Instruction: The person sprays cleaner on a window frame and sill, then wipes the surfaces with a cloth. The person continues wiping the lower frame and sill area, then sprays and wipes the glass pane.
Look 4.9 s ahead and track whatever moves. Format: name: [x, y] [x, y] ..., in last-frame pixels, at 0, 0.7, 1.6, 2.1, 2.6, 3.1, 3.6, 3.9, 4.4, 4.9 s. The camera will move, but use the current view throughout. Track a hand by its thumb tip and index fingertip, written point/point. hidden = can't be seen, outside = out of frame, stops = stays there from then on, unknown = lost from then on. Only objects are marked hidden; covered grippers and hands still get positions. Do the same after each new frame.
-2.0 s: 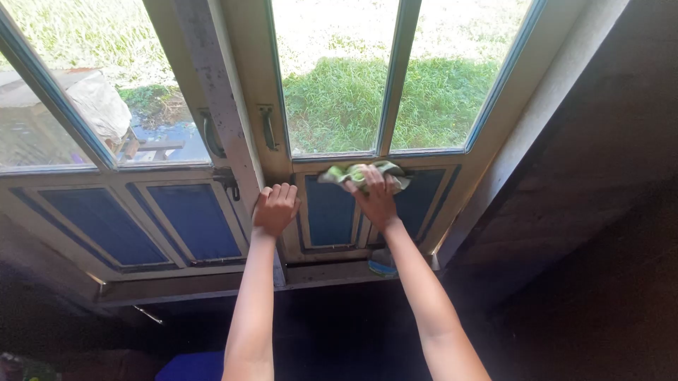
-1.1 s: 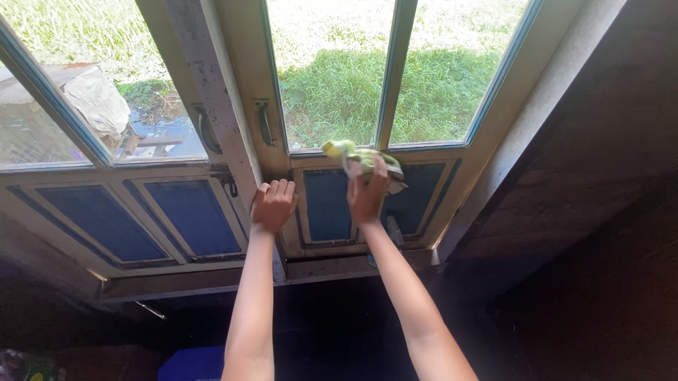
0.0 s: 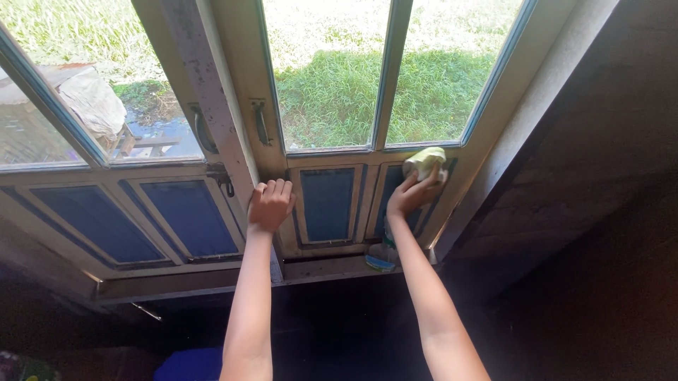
green and white cloth: [426, 165] [347, 174] [398, 169] [352, 177] [411, 160] [415, 154] [383, 165] [433, 148] [391, 162] [425, 159]
left hand: [288, 190]/[286, 194] [289, 192]/[287, 196] [287, 191]/[286, 195] [287, 192]/[284, 196] [286, 190]/[284, 194] [288, 193]/[287, 194] [298, 190]/[293, 166] [296, 186]/[289, 160] [294, 185]/[288, 161] [291, 190]/[286, 184]
right hand: [416, 169]/[438, 161] [328, 193]/[319, 183] [389, 172]/[401, 156] [332, 193]/[321, 186] [403, 166]/[409, 150] [408, 162]/[422, 147] [375, 169]/[384, 154] [428, 159]/[446, 145] [372, 170]/[368, 162] [415, 168]/[428, 153]

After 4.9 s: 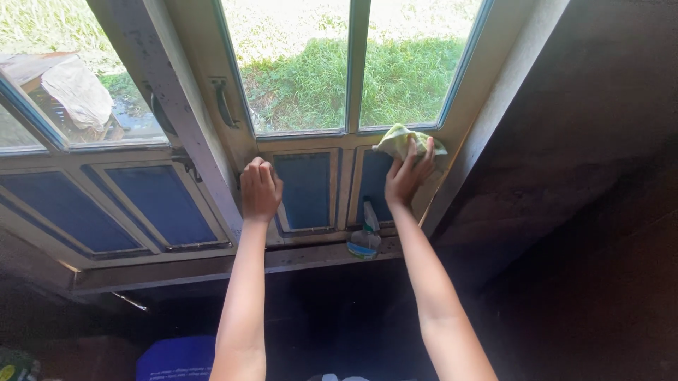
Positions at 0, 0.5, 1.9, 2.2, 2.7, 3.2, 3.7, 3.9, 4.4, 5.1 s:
green and white cloth: [409, 143] [347, 157] [397, 197] [398, 209] [394, 214] [377, 213] [374, 198] [384, 161] [374, 194] [364, 179]
spray bottle with blue label: [366, 235] [366, 235] [366, 235] [375, 222] [369, 215] [327, 225] [314, 225] [313, 223] stops
left hand: [274, 176]/[269, 169] [272, 184]/[273, 177] [346, 218]/[347, 213] [363, 227]/[356, 214] [363, 222]/[352, 209] [324, 232]/[309, 221] [308, 231]/[291, 222] [307, 232]/[289, 222] stops
right hand: [399, 151]/[412, 136] [333, 161]/[330, 146] [402, 198]/[406, 188] [406, 206]/[409, 197] [403, 210]/[403, 203] [385, 214]/[385, 202] [372, 203]/[373, 192] [379, 171]/[384, 155] [368, 197]/[360, 188] [369, 180]/[376, 169]

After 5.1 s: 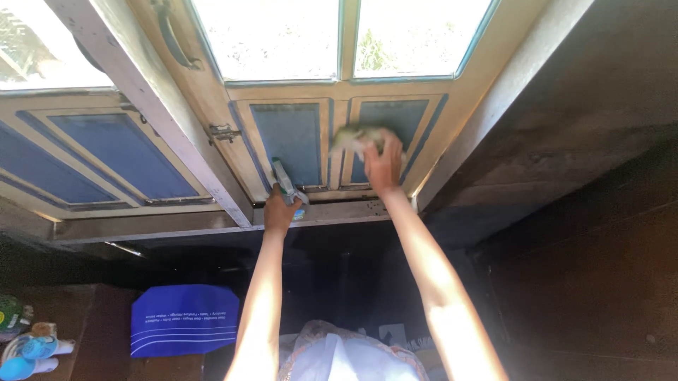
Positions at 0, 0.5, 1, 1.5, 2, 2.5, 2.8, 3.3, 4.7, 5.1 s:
green and white cloth: [363, 142] [368, 127] [371, 169] [369, 161] [373, 131] [367, 167] [371, 179] [378, 126] [372, 160] [372, 124]
right hand: [368, 144]/[377, 131] [368, 136]/[371, 128] [371, 174]/[362, 170] [366, 165]/[366, 157] [370, 139]/[372, 128] [365, 176]/[357, 163] [371, 188]/[359, 176] [374, 131]/[374, 122] [368, 165]/[357, 154] [369, 130]/[372, 120]

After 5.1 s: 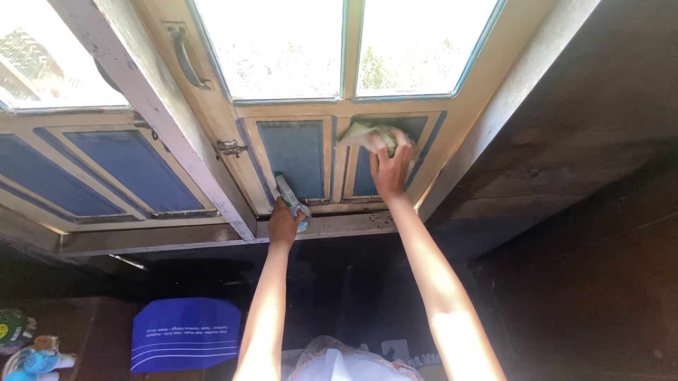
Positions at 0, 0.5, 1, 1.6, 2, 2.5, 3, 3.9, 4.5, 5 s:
green and white cloth: [374, 138] [369, 176] [372, 197] [372, 137] [366, 160] [369, 192] [358, 180] [369, 170] [383, 193] [408, 140]
right hand: [371, 143]/[374, 134] [367, 184]/[361, 172] [366, 203]/[360, 191] [369, 141]/[372, 133] [363, 164]/[363, 154] [365, 199]/[358, 186] [358, 185]/[354, 176] [365, 176]/[366, 168] [377, 199]/[373, 187] [401, 143]/[404, 129]

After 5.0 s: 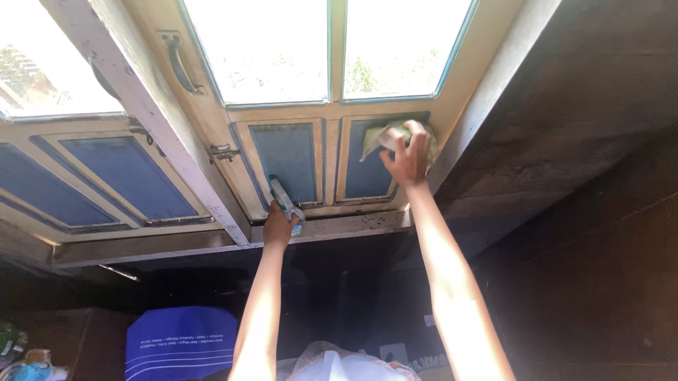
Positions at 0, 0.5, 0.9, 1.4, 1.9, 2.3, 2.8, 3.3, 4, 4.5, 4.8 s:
green and white cloth: [397, 141] [399, 166] [389, 197] [361, 150] [360, 165] [365, 190] [361, 187] [357, 135] [355, 187] [367, 209] [359, 191]
right hand: [391, 144]/[393, 130] [391, 174]/[396, 165] [378, 203]/[378, 190] [360, 154]/[366, 143] [357, 170]/[361, 164] [360, 201]/[359, 190] [348, 190]/[347, 179] [355, 136]/[358, 125] [346, 192]/[346, 183] [350, 214]/[351, 204] [349, 192]/[347, 181]

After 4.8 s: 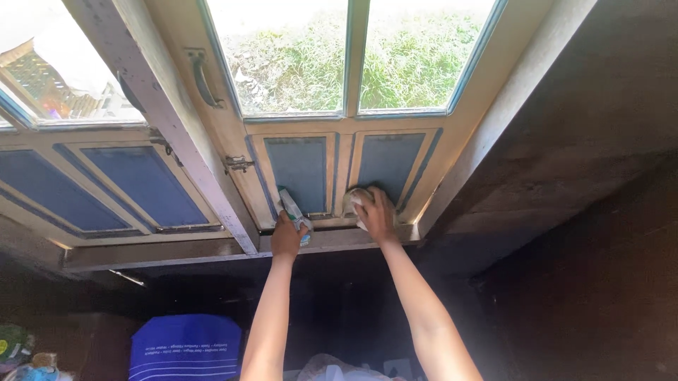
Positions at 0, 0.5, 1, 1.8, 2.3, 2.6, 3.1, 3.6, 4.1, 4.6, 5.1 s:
green and white cloth: [367, 203] [369, 160] [371, 183] [373, 204] [370, 156] [368, 168] [370, 203] [369, 212] [353, 170] [349, 165] [354, 209]
spray bottle with blue label: [295, 217] [295, 216] [295, 218] [293, 219] [293, 217] [293, 216] [293, 219] [293, 219] [293, 219] [283, 221] [279, 220]
left hand: [303, 223]/[282, 209] [300, 223]/[281, 209] [302, 222]/[281, 210] [301, 224]/[280, 212] [298, 226]/[280, 210] [299, 224]/[279, 210] [301, 225]/[280, 211] [301, 226]/[279, 213] [297, 226]/[281, 214] [289, 229]/[272, 218] [287, 228]/[268, 219]
right hand: [356, 204]/[356, 192] [354, 155]/[371, 140] [356, 189]/[354, 177] [365, 213]/[356, 199] [363, 158]/[361, 145] [363, 171]/[358, 160] [361, 208]/[351, 200] [361, 219]/[357, 209] [350, 172]/[348, 160] [344, 169]/[352, 160] [345, 211]/[351, 200]

